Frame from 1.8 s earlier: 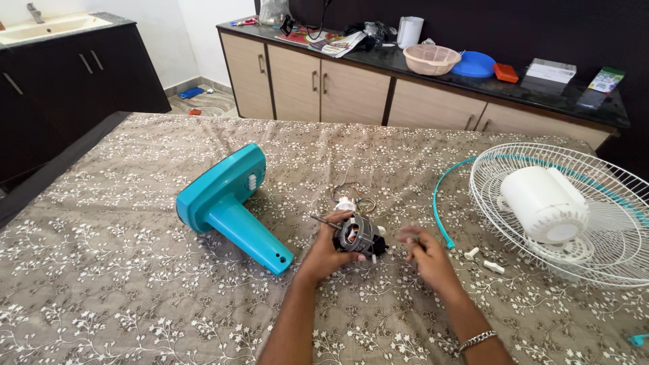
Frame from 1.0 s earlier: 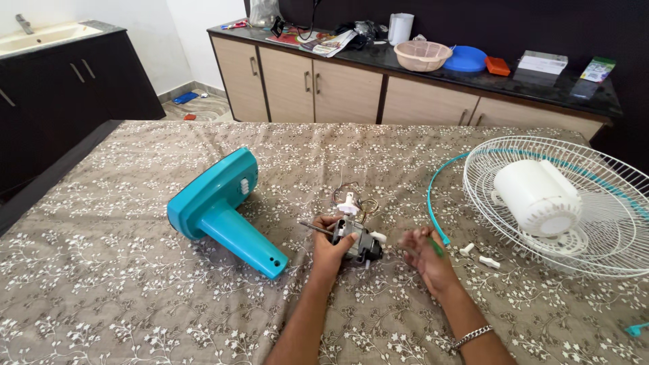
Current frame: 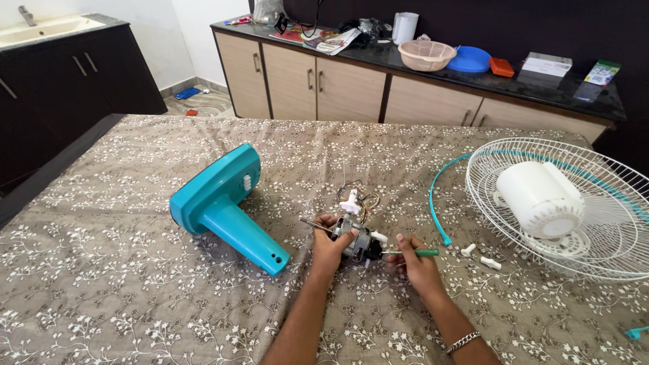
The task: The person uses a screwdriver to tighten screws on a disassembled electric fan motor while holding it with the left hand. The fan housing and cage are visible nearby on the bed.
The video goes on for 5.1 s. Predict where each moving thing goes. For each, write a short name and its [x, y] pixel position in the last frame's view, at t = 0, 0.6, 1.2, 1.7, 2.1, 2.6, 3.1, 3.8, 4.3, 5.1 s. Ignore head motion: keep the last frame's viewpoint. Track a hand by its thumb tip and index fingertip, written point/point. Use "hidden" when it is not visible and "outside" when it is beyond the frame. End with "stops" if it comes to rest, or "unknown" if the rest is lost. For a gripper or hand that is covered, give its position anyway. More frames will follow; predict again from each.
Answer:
green-handled screwdriver: [414, 252] [412, 252] [418, 243] [417, 256] [396, 265] [393, 262] [396, 257] [394, 248] [393, 246] [392, 243]
left hand: [354, 231]/[332, 216] [352, 230]/[334, 221] [370, 253]/[333, 212] [367, 237]/[333, 218] [364, 231]/[326, 221] [361, 234]/[328, 215] [367, 240]/[337, 213] [372, 250]/[350, 217] stops
right hand: [401, 238]/[397, 254] [395, 242]/[395, 254] [405, 240]/[401, 235] [415, 245]/[404, 237] [396, 256]/[388, 266] [395, 253]/[379, 255] [399, 251]/[385, 256] [399, 252]/[398, 251] [395, 246]/[393, 253] [393, 248]/[389, 255]

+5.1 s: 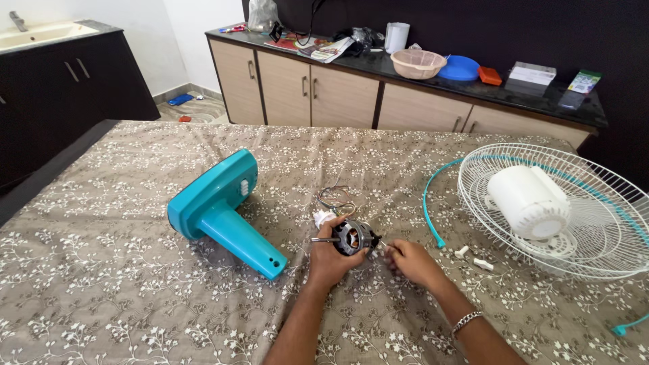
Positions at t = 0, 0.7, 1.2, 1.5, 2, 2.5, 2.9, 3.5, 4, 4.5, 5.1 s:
green-handled screwdriver: [387, 245] [387, 246] [389, 243] [388, 244] [387, 245] [384, 243] [403, 240] [386, 278] [378, 273] [382, 276] [383, 275]
left hand: [365, 253]/[344, 220] [365, 251]/[344, 218] [365, 250]/[344, 217] [365, 249]/[343, 218] [362, 250]/[340, 218] [365, 251]/[344, 218] [363, 249]/[340, 217] [357, 240]/[339, 219] [355, 237]/[336, 217] [360, 240]/[337, 216] [363, 241]/[339, 214]
right hand: [389, 250]/[385, 257] [390, 244]/[389, 259] [390, 248]/[392, 251] [389, 249]/[394, 249] [390, 249]/[386, 248] [386, 241]/[385, 258] [408, 227]/[396, 236] [387, 265]/[381, 273] [381, 269]/[369, 274] [383, 269]/[369, 275] [386, 269]/[372, 277]

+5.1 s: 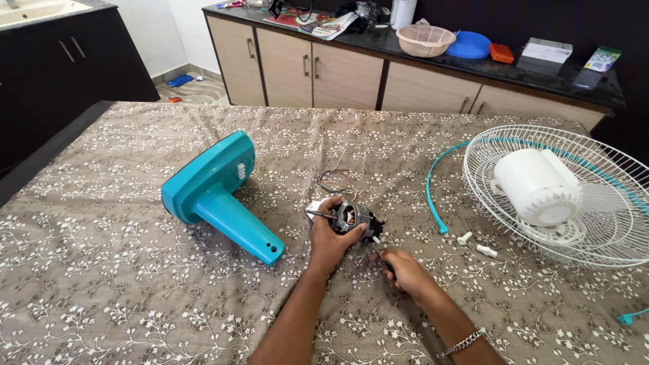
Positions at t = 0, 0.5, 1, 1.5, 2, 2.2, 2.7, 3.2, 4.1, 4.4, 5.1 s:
grey and black fan motor: [356, 221] [360, 219] [361, 221] [357, 218] [356, 217] [357, 218] [355, 218] [353, 217] [354, 216] [353, 217] [326, 201]
green-handled screwdriver: [384, 261] [382, 249] hidden hidden hidden hidden hidden hidden hidden [387, 230] [367, 235]
left hand: [364, 227]/[339, 200] [370, 233]/[344, 204] [371, 231]/[345, 206] [368, 227]/[342, 206] [367, 226]/[339, 206] [367, 226]/[339, 205] [366, 224]/[338, 204] [365, 225]/[336, 206] [365, 224]/[335, 205] [362, 223]/[336, 204] [302, 204]/[320, 197]
right hand: [387, 255]/[373, 262] [386, 250]/[373, 261] [384, 244]/[389, 249] [383, 241]/[389, 245] [387, 243]/[386, 238] [381, 239]/[389, 250] [379, 239]/[388, 246] [385, 240]/[382, 237] [387, 236]/[381, 229] [387, 236]/[388, 231] [366, 235]/[358, 239]

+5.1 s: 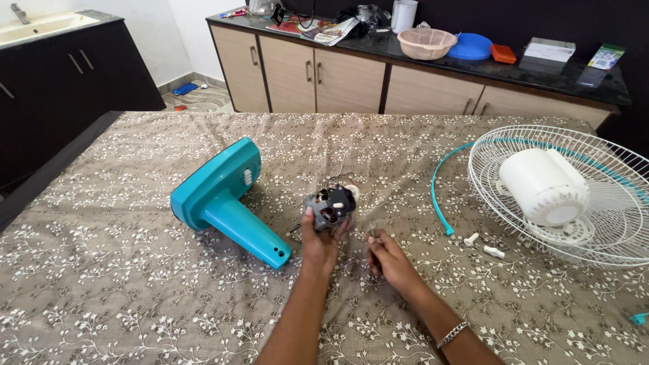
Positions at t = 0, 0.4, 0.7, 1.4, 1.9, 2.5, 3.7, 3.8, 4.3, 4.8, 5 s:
grey and black fan motor: [331, 206] [332, 207] [338, 210] [354, 216] [354, 216] [343, 215] [372, 220] [375, 218] [381, 215] [376, 219] [376, 220]
green-handled screwdriver: [372, 239] [359, 233] [358, 243] [374, 236] [374, 236] hidden hidden hidden hidden hidden hidden
left hand: [307, 209]/[325, 201] [307, 209]/[331, 203] [313, 212]/[337, 213] [341, 215]/[338, 211] [343, 214]/[336, 210] [313, 213]/[340, 207] [364, 198]/[349, 198] [368, 199]/[349, 196] [372, 225]/[363, 207] [374, 257]/[367, 214] [384, 248]/[367, 205]
right hand: [371, 239]/[363, 244] [360, 234]/[350, 239] [359, 233]/[348, 237] [363, 228]/[363, 247] [362, 230]/[363, 251] [371, 240]/[382, 243] [371, 239]/[385, 201] [374, 232]/[388, 200] [392, 214]/[387, 213] [379, 215]/[391, 209] [380, 215]/[393, 212]

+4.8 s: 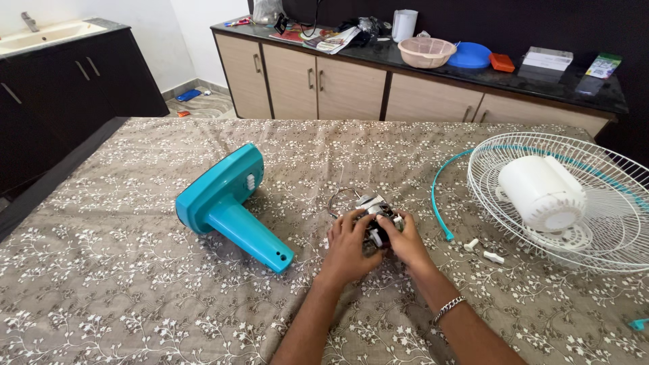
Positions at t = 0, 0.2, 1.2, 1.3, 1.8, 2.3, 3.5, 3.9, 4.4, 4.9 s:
green-handled screwdriver: hidden hidden [404, 259] [406, 260] [408, 260] hidden [435, 232] [397, 244] [393, 245] [386, 248]
left hand: [376, 260]/[369, 217] [385, 251]/[369, 209] [369, 246]/[364, 212] [372, 246]/[366, 214] [370, 247]/[374, 207] [375, 251]/[372, 208] [368, 252]/[370, 208] [376, 248]/[367, 207] [370, 251]/[367, 208] [371, 246]/[368, 207]
right hand: [381, 219]/[393, 213] [381, 219]/[394, 216] [397, 214]/[389, 217] [400, 213]/[389, 217] [397, 213]/[392, 215] [389, 226]/[393, 222] [418, 223]/[417, 224] [391, 238]/[395, 240] [378, 247]/[381, 234] [376, 247]/[379, 238]

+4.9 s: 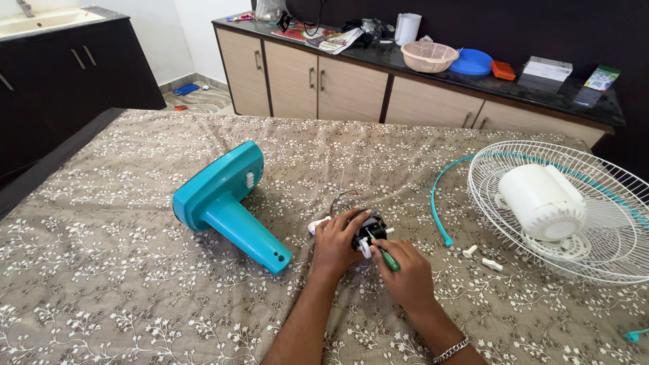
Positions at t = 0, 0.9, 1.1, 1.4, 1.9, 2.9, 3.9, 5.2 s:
green-handled screwdriver: [384, 253] [372, 238] [371, 237] [372, 237] [373, 241] [374, 242] [383, 274] [387, 258]
left hand: [368, 251]/[366, 212] [369, 250]/[366, 211] [368, 255]/[365, 212] [368, 252]/[366, 211] [368, 255]/[364, 213] [369, 254]/[365, 214] [367, 259]/[360, 208] [370, 257]/[376, 222]
right hand: [374, 252]/[377, 243] [370, 247]/[372, 228] [365, 251]/[365, 239] [368, 250]/[366, 235] [378, 254]/[377, 248] [373, 263]/[373, 254] [384, 263]/[376, 277] [388, 254]/[384, 260]

